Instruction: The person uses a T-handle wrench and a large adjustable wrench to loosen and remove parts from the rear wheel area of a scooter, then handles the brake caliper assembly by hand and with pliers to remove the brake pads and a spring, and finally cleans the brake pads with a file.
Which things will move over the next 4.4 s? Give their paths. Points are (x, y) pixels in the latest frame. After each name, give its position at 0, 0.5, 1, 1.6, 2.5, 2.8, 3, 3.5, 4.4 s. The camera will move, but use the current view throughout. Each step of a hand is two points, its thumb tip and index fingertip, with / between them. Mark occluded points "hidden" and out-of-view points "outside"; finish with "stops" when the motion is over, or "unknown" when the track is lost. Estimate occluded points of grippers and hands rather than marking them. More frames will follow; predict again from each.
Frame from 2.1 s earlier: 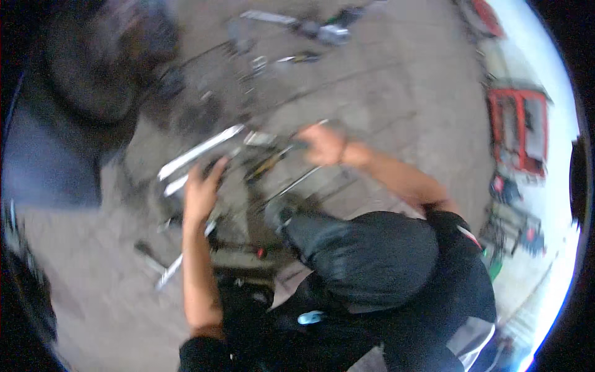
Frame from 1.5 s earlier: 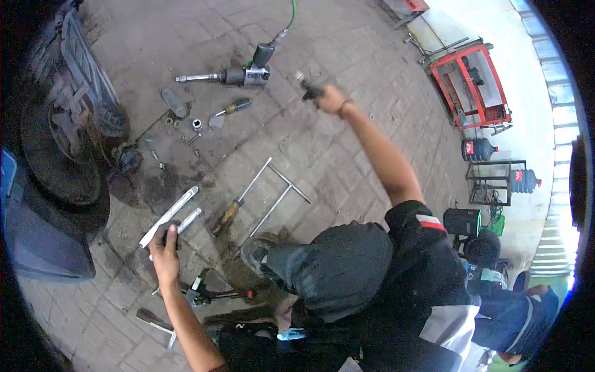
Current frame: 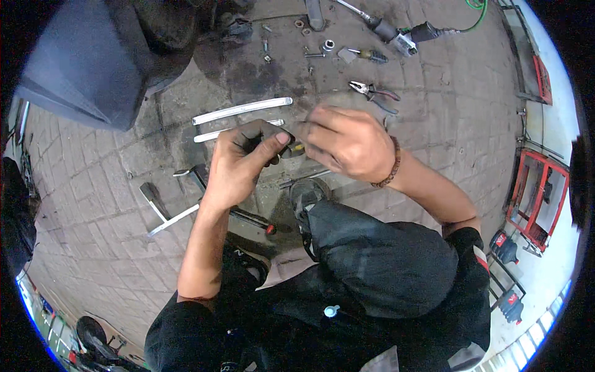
grey brake caliper: (237, 28) (237, 28) (237, 28) (233, 32) (275, 41) (274, 38) (266, 27) stops
left hand: (284, 137)/(281, 145) (287, 149)/(284, 152) (285, 143)/(280, 142) (227, 25)/(220, 25) (264, 23)/(262, 23) (241, 28)/(267, 22) (231, 15)/(265, 14) (274, 42)/(262, 31) (298, 57)/(239, 25)
right hand: (314, 147)/(302, 132) (308, 146)/(305, 133) (302, 144)/(306, 127) (311, 84)/(317, 82) (338, 47)/(334, 50) (370, 32)/(364, 34) (385, 15)/(373, 17) outside outside

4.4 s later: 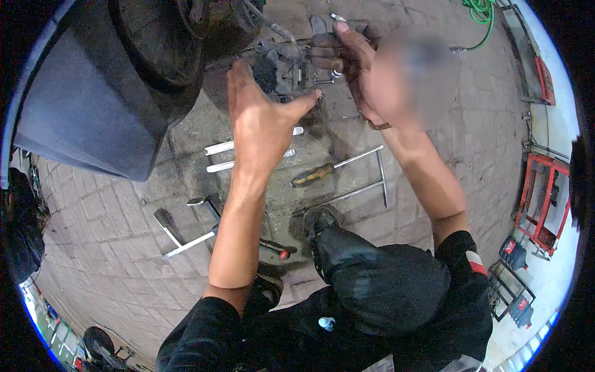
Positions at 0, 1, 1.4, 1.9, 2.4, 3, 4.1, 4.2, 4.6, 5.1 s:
grey brake caliper: (279, 71) (287, 69) (285, 70) (284, 71) (292, 71) (295, 70) (294, 76) (298, 76) (297, 79) (306, 87)
left hand: (311, 96)/(249, 63) (307, 99)/(246, 59) (305, 99)/(248, 56) (300, 99)/(252, 56) (305, 98)/(255, 55) (301, 98)/(260, 54) (290, 87)/(274, 75) (290, 91)/(279, 83) (289, 94)/(279, 86) (295, 98)/(286, 90)
right hand: (344, 26)/(337, 30) (332, 40)/(345, 49) (325, 46)/(335, 44) (309, 66)/(315, 62) (313, 60)/(314, 66) (302, 70)/(308, 63) (304, 70)/(315, 65) (300, 75)/(311, 63) (292, 83)/(300, 66) (307, 71)/(315, 65)

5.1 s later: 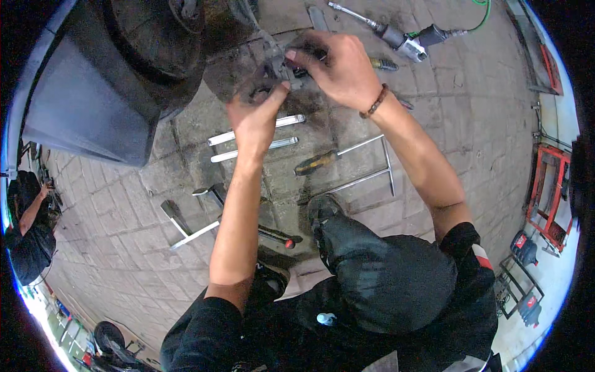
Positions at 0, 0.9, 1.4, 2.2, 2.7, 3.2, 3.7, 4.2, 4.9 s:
grey brake caliper: (281, 69) (280, 69) (275, 66) (267, 75) (261, 70) (254, 69) (269, 68) (270, 66) (268, 72)
left hand: (284, 84)/(276, 77) (281, 78)/(276, 80) (275, 76)/(267, 72) (264, 84)/(260, 82) (251, 84)/(248, 83) (247, 78)/(239, 72) (260, 78)/(255, 74) (262, 79)/(256, 71) (252, 82)/(249, 74)
right hand: (291, 56)/(301, 50) (294, 65)/(295, 57) (286, 63)/(291, 53) (268, 70)/(270, 54) (261, 60)/(271, 53) (255, 84)/(272, 74) (277, 90)/(286, 73) (279, 98)/(281, 83) (281, 92)/(282, 66)

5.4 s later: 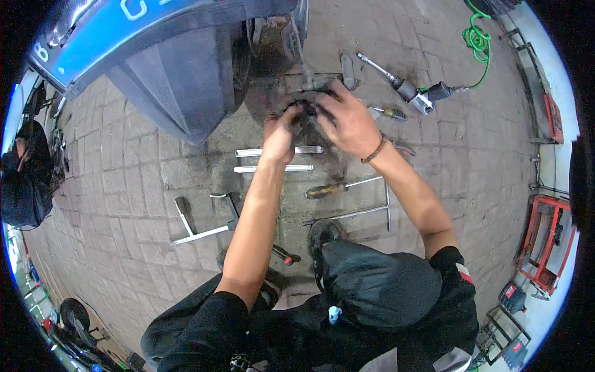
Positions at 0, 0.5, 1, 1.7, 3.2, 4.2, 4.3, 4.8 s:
grey brake caliper: (307, 105) (305, 103) (309, 99) (317, 98) (312, 99) (314, 100) stops
right hand: (321, 116)/(319, 100) (316, 109)/(310, 100) (320, 107)/(324, 97) (329, 108)/(339, 94) (321, 105)/(331, 103) (323, 108)/(330, 108) (322, 108)/(328, 107) (318, 110)/(321, 102)

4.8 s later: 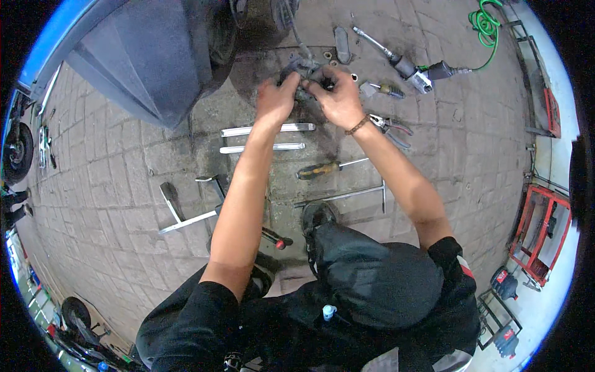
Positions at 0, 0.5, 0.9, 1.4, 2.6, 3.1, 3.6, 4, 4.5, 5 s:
pliers with red and grey handles: (388, 126) (388, 126) (388, 126) (389, 126) (336, 96) (328, 95) (312, 99) (299, 106) (292, 102) (288, 102)
grey brake caliper: (305, 77) (296, 80) (311, 75) (311, 73) (313, 67) (310, 69) (307, 69) (299, 69) (296, 67) (294, 68)
left hand: (294, 73)/(284, 82) (280, 77)/(281, 80) (286, 81)/(298, 78) (285, 82)/(300, 81) (316, 95)/(302, 78) (293, 86)/(285, 79) (282, 83)/(289, 87) (274, 81)/(282, 83) (270, 85)/(277, 84) (264, 85)/(270, 82)
right hand: (307, 84)/(311, 76) (307, 87)/(311, 80) (377, 150)/(384, 142) (395, 138)/(402, 121) (367, 126)/(376, 119) (363, 121)/(380, 111) (339, 119)/(367, 125) (326, 121)/(356, 133) (317, 114)/(336, 116) (301, 105)/(325, 120)

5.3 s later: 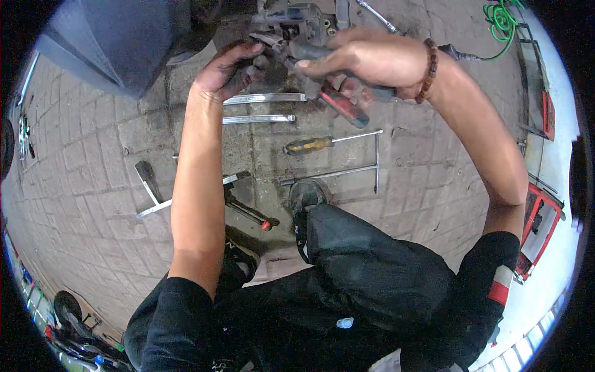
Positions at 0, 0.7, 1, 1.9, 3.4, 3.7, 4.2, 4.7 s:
pliers with red and grey handles: (302, 57) (307, 62) (304, 66) (352, 73) (353, 67) (372, 59) (358, 51) (398, 7)
grey brake caliper: (294, 29) (292, 28) (294, 33) (290, 29) (312, 27) (269, 14) (266, 11) (354, 18)
left hand: (254, 47)/(263, 44) (257, 45)/(273, 45) (260, 46)/(270, 47) (285, 56)/(288, 60) (316, 45)/(315, 42) (280, 40)/(268, 30) (278, 16)/(250, 0) outside
right hand: (301, 70)/(330, 94) (315, 70)/(331, 93) (302, 78)/(319, 96) (367, 125)/(379, 98) (360, 101)/(357, 81) (366, 86)/(364, 75) (344, 74)/(346, 63) (355, 29)/(372, 17)

